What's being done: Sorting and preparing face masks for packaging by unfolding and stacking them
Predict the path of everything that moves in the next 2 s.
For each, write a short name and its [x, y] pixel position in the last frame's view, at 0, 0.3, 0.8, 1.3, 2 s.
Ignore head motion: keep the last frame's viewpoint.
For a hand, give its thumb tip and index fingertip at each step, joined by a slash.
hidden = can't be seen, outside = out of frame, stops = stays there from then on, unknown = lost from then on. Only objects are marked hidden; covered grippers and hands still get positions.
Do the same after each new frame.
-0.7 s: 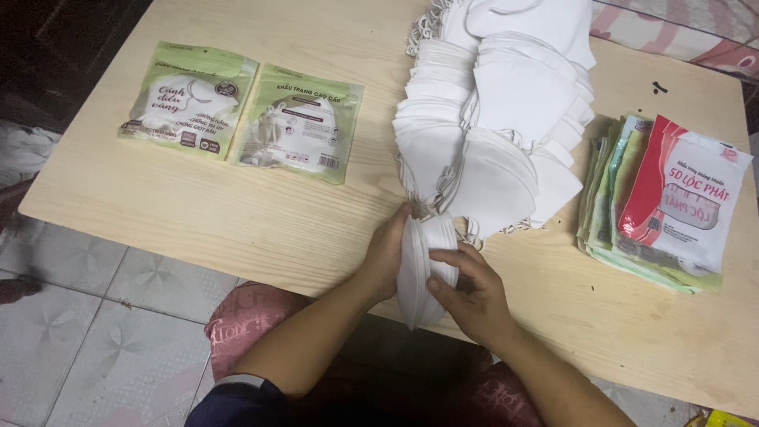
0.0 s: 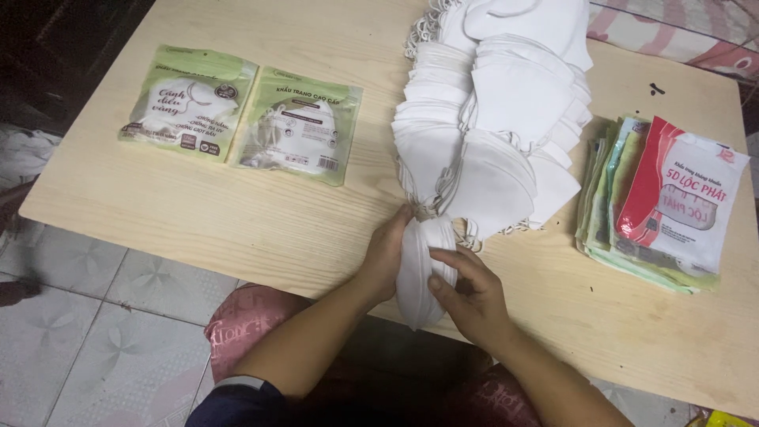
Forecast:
small stack of white face masks: [425, 269] [423, 269] [425, 269] [445, 251] [451, 237]
left hand: [409, 199]/[427, 208] [408, 200]/[427, 212] [410, 201]/[429, 214] [423, 207]/[389, 179] [437, 251]/[454, 232]
right hand: [432, 279]/[431, 253] [441, 273]/[435, 247] [434, 279]/[433, 250] [463, 259]/[491, 214] [472, 264]/[476, 225]

